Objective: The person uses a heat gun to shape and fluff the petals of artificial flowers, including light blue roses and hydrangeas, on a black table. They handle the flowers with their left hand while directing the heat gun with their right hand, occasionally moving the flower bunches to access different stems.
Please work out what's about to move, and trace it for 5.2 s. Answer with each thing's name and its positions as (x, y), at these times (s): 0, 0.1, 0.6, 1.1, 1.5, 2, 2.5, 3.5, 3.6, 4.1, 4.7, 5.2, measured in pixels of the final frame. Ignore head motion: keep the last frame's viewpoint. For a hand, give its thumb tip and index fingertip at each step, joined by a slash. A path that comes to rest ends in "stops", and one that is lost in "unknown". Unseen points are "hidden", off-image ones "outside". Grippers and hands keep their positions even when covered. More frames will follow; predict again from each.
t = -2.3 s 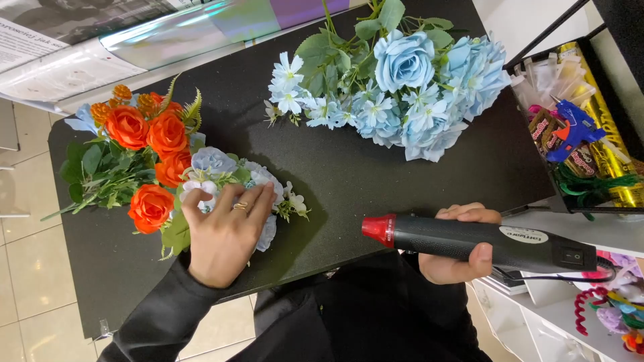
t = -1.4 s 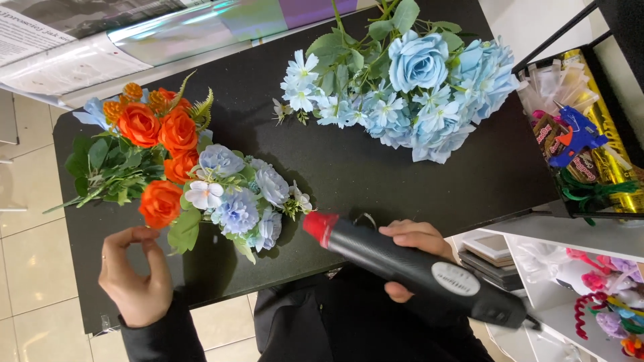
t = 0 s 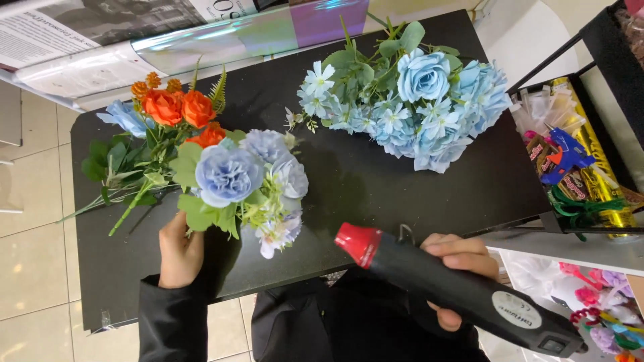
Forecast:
black heat gun with red nozzle: (458, 290) (454, 293) (427, 292) (394, 198) (396, 206) (401, 232) (381, 301) (427, 273) (429, 272) (457, 242) (416, 201) (454, 210)
small lavender-blue and white flower bunch: (247, 189) (248, 186) (258, 190) (265, 197) (267, 197) (280, 192) (275, 169) (266, 164) (267, 164) (274, 183) (293, 196) (299, 200)
left hand: (200, 219)/(205, 221) (207, 215)/(211, 221) (210, 213)/(218, 201) (215, 212)/(225, 202) (217, 212)/(228, 202) (217, 213)/(223, 201) (198, 218)/(215, 208) (200, 219)/(208, 217) (199, 219)/(208, 216) (190, 217)/(207, 213) (214, 220)/(222, 216) (222, 218)/(229, 216)
right hand: (453, 324)/(451, 259) (444, 331)/(447, 265) (409, 326)/(427, 263) (420, 201)/(395, 185) (412, 211)/(386, 186) (425, 255)/(400, 214) (370, 334)/(396, 297) (408, 274)/(425, 240) (411, 270)/(427, 239) (497, 249)/(455, 226) (449, 202)/(423, 191) (496, 235)/(466, 190)

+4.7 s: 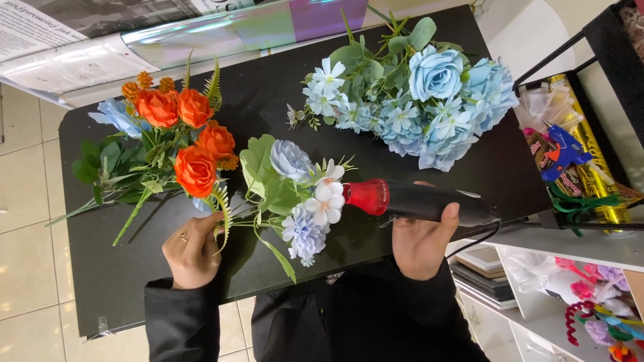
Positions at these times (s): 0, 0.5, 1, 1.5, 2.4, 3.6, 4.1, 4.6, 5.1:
black heat gun with red nozzle: (421, 202) (460, 212) (484, 236) (512, 241) (510, 245) (510, 249) (516, 237) (446, 239) (431, 228)
small lavender-blue and white flower bunch: (294, 197) (300, 202) (299, 196) (269, 164) (289, 184) (304, 226) (302, 234) (306, 223) (306, 224)
left hand: (213, 223)/(221, 219) (221, 221)/(228, 219) (223, 217)/(231, 211) (209, 178)/(217, 147) (276, 143)/(286, 131) (300, 224)/(298, 216) (257, 235)/(278, 225) (299, 205)/(308, 217) (304, 207)/(314, 216)
right hand: (453, 203)/(427, 192) (503, 238)/(472, 192) (509, 246)/(489, 215) (530, 247)/(507, 232) (524, 247)/(500, 233) (534, 262)/(500, 228) (545, 245)/(509, 227) (465, 265)/(444, 220) (447, 244)/(424, 209)

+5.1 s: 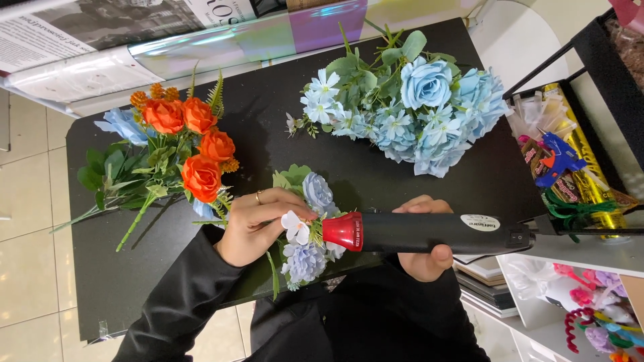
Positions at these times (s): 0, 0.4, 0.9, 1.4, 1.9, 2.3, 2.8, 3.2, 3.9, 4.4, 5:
black heat gun with red nozzle: (427, 232) (425, 229) (493, 252) (466, 240) (437, 227) (478, 234) (421, 294) (383, 279) (536, 258) (513, 251) (514, 253)
small lavender-blue and white flower bunch: (305, 227) (307, 229) (307, 225) (307, 224) (307, 226) (307, 224) (306, 222) (304, 223) (302, 216) (304, 207) (290, 238)
left hand: (302, 211)/(312, 220) (305, 209)/(313, 214) (304, 197)/(303, 193) (297, 191)/(308, 198) (303, 199)/(316, 208) (299, 198)/(285, 169) (304, 186)/(288, 178) (303, 179)/(286, 178) (219, 232)/(229, 224) (264, 226)/(266, 214) (246, 233)/(242, 240)
right hand: (443, 248)/(420, 213) (444, 247)/(418, 211) (526, 281)/(491, 241) (489, 265)/(469, 222) (443, 245)/(427, 206) (516, 260)/(480, 218) (408, 325)/(436, 271) (360, 300)/(393, 267) (563, 274)/(565, 256) (539, 259)/(532, 240) (545, 260)/(514, 244)

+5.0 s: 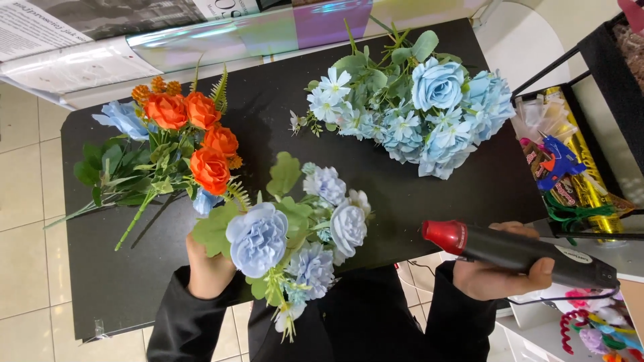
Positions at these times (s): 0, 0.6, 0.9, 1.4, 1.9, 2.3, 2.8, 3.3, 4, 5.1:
black heat gun with red nozzle: (518, 253) (432, 272) (423, 271) (486, 266) (515, 256) (471, 231) (453, 237) (445, 241) (438, 240) (448, 213)
small lavender-blue and white flower bunch: (292, 236) (304, 224) (304, 225) (308, 215) (311, 208) stops
left hand: (247, 231)/(243, 238) (256, 223)/(257, 238) (259, 224)/(259, 237) (265, 221)/(267, 217) (239, 215)/(244, 201) (265, 207)/(283, 187) (262, 213)/(281, 198) (254, 217)/(277, 208) (168, 242)/(193, 250) (275, 220)/(291, 201)
right hand: (550, 262)/(518, 245) (423, 309)/(424, 241) (404, 303)/(408, 240) (498, 301)/(471, 241) (532, 276)/(501, 233) (480, 254)/(458, 202) (458, 258)/(436, 210) (446, 257)/(424, 215) (427, 256)/(418, 212) (466, 214)/(427, 199)

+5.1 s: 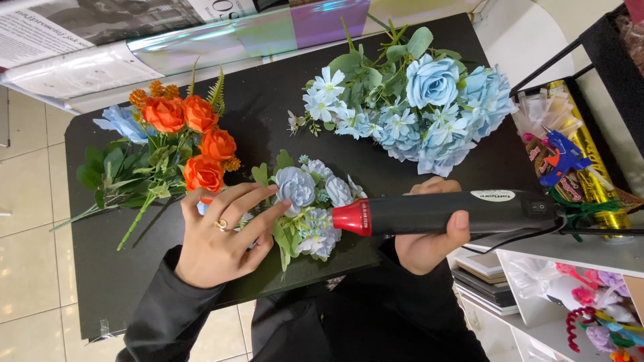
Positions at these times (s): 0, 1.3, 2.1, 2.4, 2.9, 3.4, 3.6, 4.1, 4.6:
black heat gun with red nozzle: (445, 213) (529, 230) (534, 243) (507, 229) (450, 218) (445, 215) stops
left hand: (272, 222)/(287, 203) (309, 223)/(317, 198) (308, 234)/(318, 214) (305, 241)/(318, 220) (301, 249)/(317, 229) (299, 251)/(314, 233) (299, 251)/(313, 233) (288, 258)/(301, 246) (256, 257)/(264, 241)
right hand: (463, 214)/(424, 199) (554, 231)/(525, 225) (560, 258)/(523, 223) (509, 235)/(487, 208) (436, 221)/(426, 200) (429, 217)/(418, 202) (427, 214)/(423, 197) (423, 214)/(418, 198) (427, 215)/(418, 198)

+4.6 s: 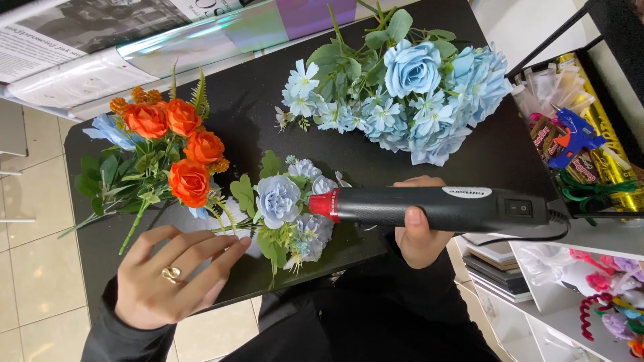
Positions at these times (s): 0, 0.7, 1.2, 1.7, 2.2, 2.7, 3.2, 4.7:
black heat gun with red nozzle: (431, 208) (427, 210) (423, 203) (427, 202) (440, 204) (420, 209) (549, 214) (407, 252)
left hand: (237, 259)/(244, 243) (230, 260)/(239, 241) (225, 261)/(239, 241) (241, 234)/(256, 207) (233, 233)/(250, 213) (236, 235)/(253, 216) (248, 237)/(264, 215) (240, 239)/(259, 220)
right hand: (414, 209)/(406, 191) (408, 209)/(404, 191) (407, 204)/(400, 189) (412, 196)/(405, 184) (440, 204)/(422, 185) (425, 209)/(394, 194) (590, 229)/(600, 211) (382, 278)/(385, 218)

